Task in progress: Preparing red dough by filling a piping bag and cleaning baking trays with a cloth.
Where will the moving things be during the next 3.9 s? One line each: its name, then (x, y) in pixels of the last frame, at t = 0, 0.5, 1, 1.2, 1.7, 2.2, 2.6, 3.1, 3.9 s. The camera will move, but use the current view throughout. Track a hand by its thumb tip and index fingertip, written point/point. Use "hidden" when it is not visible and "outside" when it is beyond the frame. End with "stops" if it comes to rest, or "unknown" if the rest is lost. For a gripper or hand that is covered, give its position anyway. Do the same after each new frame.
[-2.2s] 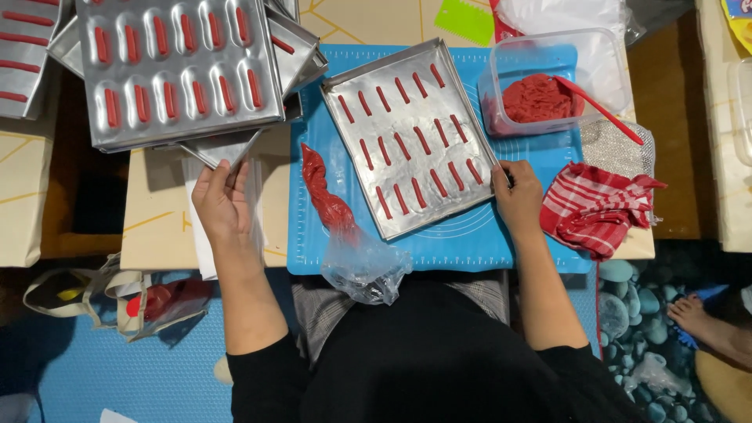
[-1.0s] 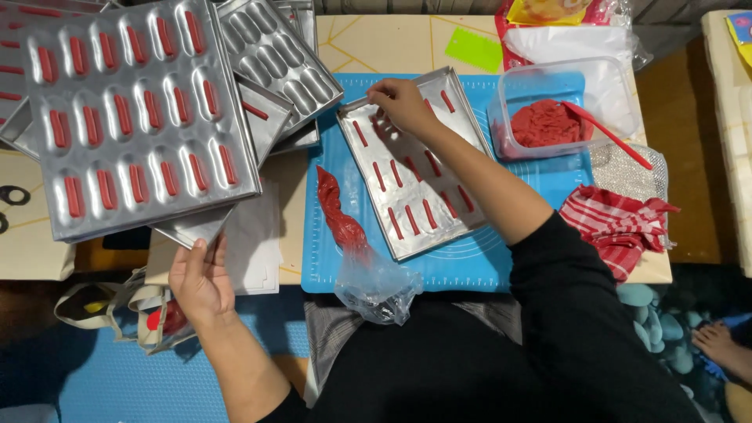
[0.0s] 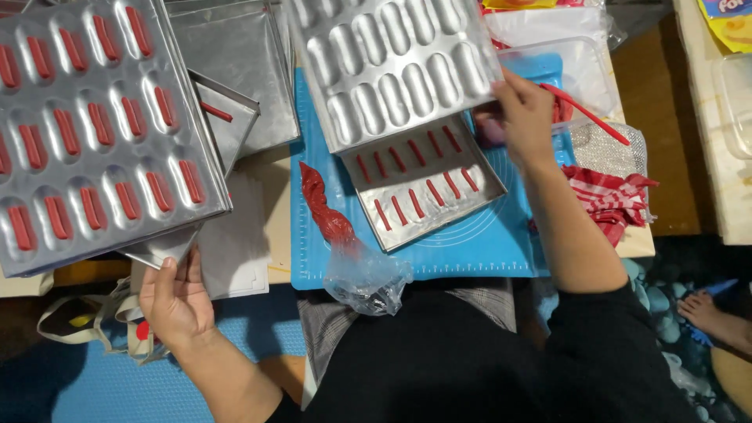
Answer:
stack of metal trays with red dough strips: (85, 129) (142, 127) (163, 119) (162, 118) (161, 115) (159, 92) (170, 57) (165, 41) (160, 50)
flat foil-lined tray with red dough strips: (414, 155) (414, 155) (414, 155) (414, 155) (405, 148) (374, 92) (361, 48) (360, 41) (365, 44)
empty metal tray with oval molds: (388, 41) (548, 49) (550, 54) (556, 46) (556, 46) (556, 46) (556, 46) (556, 46) (552, 32)
left hand: (167, 264)/(163, 245) (198, 257)/(196, 245) (214, 245)/(210, 234) (211, 244)/(210, 236) (211, 237)/(204, 226) (209, 214)/(203, 203) (222, 174)/(217, 164) (227, 145)/(219, 135) (224, 143)/(227, 142)
right hand: (497, 86)/(493, 65) (613, 133)/(612, 114) (615, 132)/(609, 127) (617, 160)/(595, 160) (493, 172)/(492, 170) (455, 136)/(454, 137) (435, 96)/(435, 102) (438, 91)/(434, 104) (548, 114)/(526, 121)

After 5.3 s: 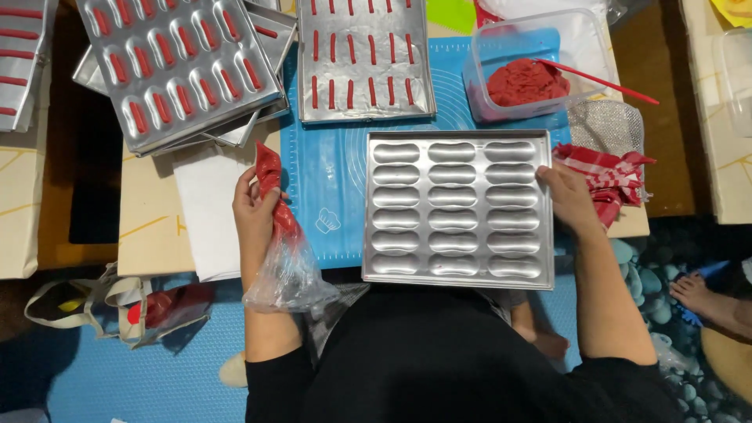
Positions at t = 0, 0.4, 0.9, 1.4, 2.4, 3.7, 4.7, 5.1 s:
empty metal tray with oval molds: (458, 209) (411, 206) (412, 206) (412, 206) (412, 206) (405, 198) (407, 198) (392, 195)
clear piping bag with red dough: (284, 231) (286, 231) (287, 228) (287, 227) (288, 222) (297, 251) (260, 234) (260, 234)
red spatula: (597, 81) (597, 81) (598, 81) outside (387, 14) (554, 68) stops
red and white checked cloth: (600, 180) (600, 180) (600, 180) (600, 180) (600, 180) (600, 180) (580, 173) (439, 161)
left hand: (277, 192)/(261, 165) (277, 182)/(266, 165) (277, 182)/(266, 164) (278, 184)/(267, 166) (283, 181)/(270, 162) (271, 192)/(269, 185) (273, 210)/(258, 182) (320, 214)/(304, 189)
right hand: (545, 173)/(536, 176) (496, 180)/(492, 172) (625, 87)/(638, 76) outside outside (460, 141)/(469, 131) (572, 210)/(583, 191) (452, 166)/(470, 157)

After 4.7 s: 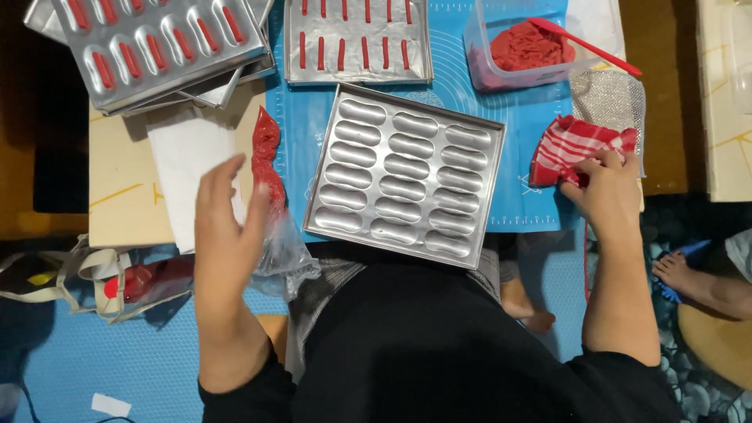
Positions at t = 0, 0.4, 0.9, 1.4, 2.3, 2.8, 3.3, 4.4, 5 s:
empty metal tray with oval molds: (407, 176) (388, 171) (393, 172) (391, 163) (397, 169) stops
red and white checked cloth: (580, 150) (452, 138) (382, 124) (349, 168) (371, 191) (373, 179) (378, 116) (433, 137) (378, 172)
left hand: (263, 189)/(245, 158) (312, 191)/(294, 164) (300, 193)/(302, 172) (295, 186)/(293, 167) (299, 186)/(297, 173) (299, 185)/(297, 174) (299, 182)/(303, 171) stops
right hand: (567, 187)/(579, 167) (454, 141)/(473, 132) (370, 160)/(359, 118) (332, 213)/(309, 184) (354, 232)/(332, 214) (356, 216)/(331, 186) (348, 122)/(345, 85) (407, 150)/(400, 124) (361, 201)/(339, 182)

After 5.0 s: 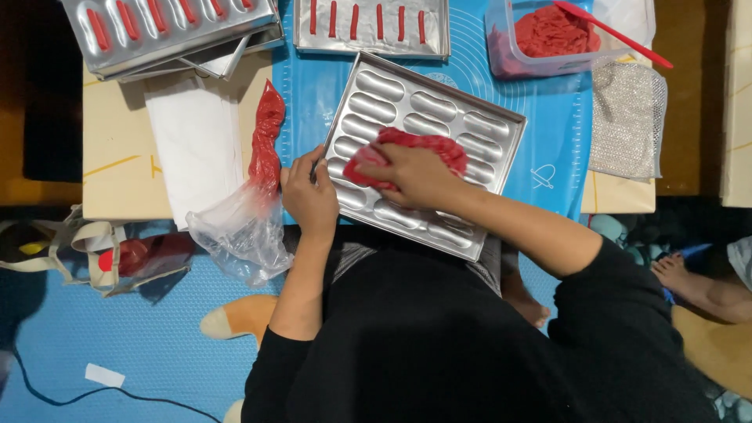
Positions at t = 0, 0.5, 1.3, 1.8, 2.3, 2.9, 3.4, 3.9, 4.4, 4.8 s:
empty metal tray with oval molds: (419, 156) (421, 154) (419, 158) (424, 161) (417, 143) (513, 93) (486, 112) (498, 107) (543, 126) (554, 121)
red and white checked cloth: (407, 161) (465, 200) (417, 95) (490, 135) (478, 136) (517, 209) (615, 247) (590, 142) (602, 261) (511, 226)
left hand: (323, 161)/(325, 151) (322, 160)/(325, 148) (323, 165)/(324, 148) (339, 202)/(308, 180) (384, 197)/(353, 173) (450, 130)/(457, 136) (420, 122)/(425, 124) (438, 126)/(441, 127) (488, 116)/(482, 148) (501, 120)/(497, 147)
right hand: (381, 189)/(360, 167) (446, 236)/(421, 226) (376, 102)/(377, 60) (448, 138)/(458, 102) (445, 134)/(452, 99) (465, 223)/(466, 193) (587, 230)/(590, 214) (557, 138)/(596, 98) (576, 237)/(570, 234) (477, 228)/(487, 211)

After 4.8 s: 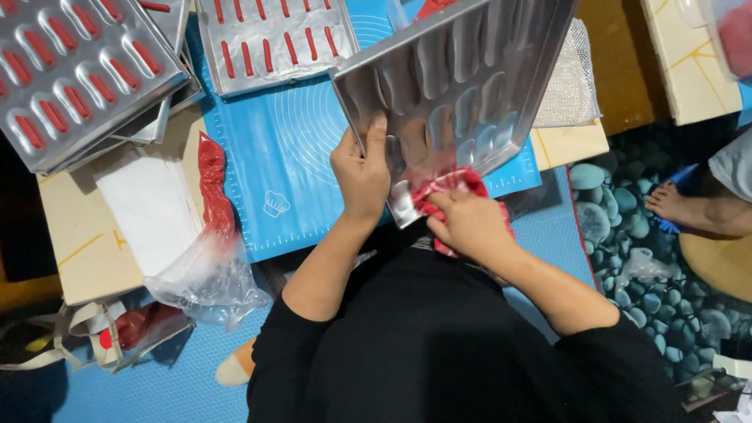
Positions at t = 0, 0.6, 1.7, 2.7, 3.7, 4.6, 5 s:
empty metal tray with oval molds: (454, 99) (424, 99) (408, 105) (415, 87) (424, 58) (467, 65) (349, 63)
red and white checked cloth: (461, 207) (570, 206) (484, 176) (486, 169) (561, 100) (529, 139) (592, 167)
left hand: (379, 118)/(388, 144) (346, 112)/(356, 130) (367, 153)/(361, 140) (368, 142)/(355, 122) (368, 123)/(366, 108) (401, 123)/(404, 113) (320, 135)/(310, 130)
right hand: (429, 217)/(435, 198) (553, 199)/(589, 188) (455, 202)/(452, 191) (446, 182)/(452, 173) (532, 111)/(531, 87) (493, 146)/(494, 144) (541, 163)/(549, 151)

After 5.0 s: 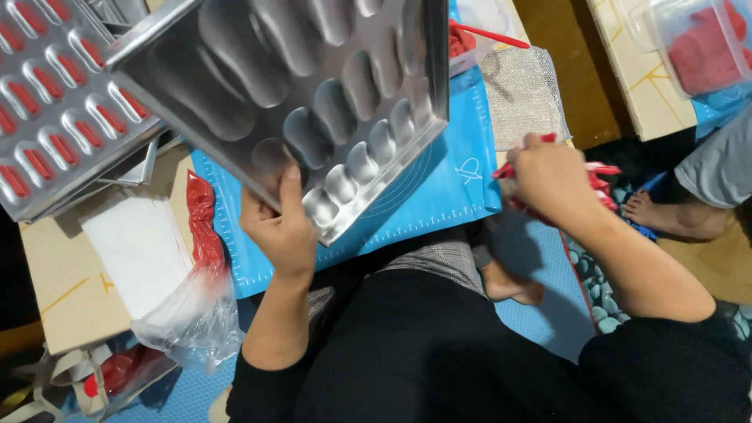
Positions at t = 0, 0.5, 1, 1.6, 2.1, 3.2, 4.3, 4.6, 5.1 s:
empty metal tray with oval molds: (317, 100) (302, 198) (336, 190) (351, 203) (333, 208) stops
clear piping bag with red dough: (209, 270) (209, 270) (209, 270) (209, 270) (209, 270) (341, 191) (344, 199) (343, 197) (334, 198)
red and white checked cloth: (559, 181) (428, 155) (541, 92) (498, 121) (499, 123) (492, 131) stops
left hand: (293, 172)/(282, 168) (287, 249)/(275, 236) (323, 244)/(319, 233) (359, 272)/(356, 259) (252, 271)/(257, 260) (303, 151)/(288, 150) (344, 202)/(346, 199) (352, 208)/(348, 200) (297, 181)/(316, 199)
right hand: (512, 180)/(518, 168) (442, 132)/(436, 117) (519, 109)/(515, 81) (460, 131)/(475, 116) (434, 134)/(442, 124) (418, 157)/(419, 137) (353, 209)/(353, 193) (358, 195)/(358, 194) (358, 188)/(358, 187)

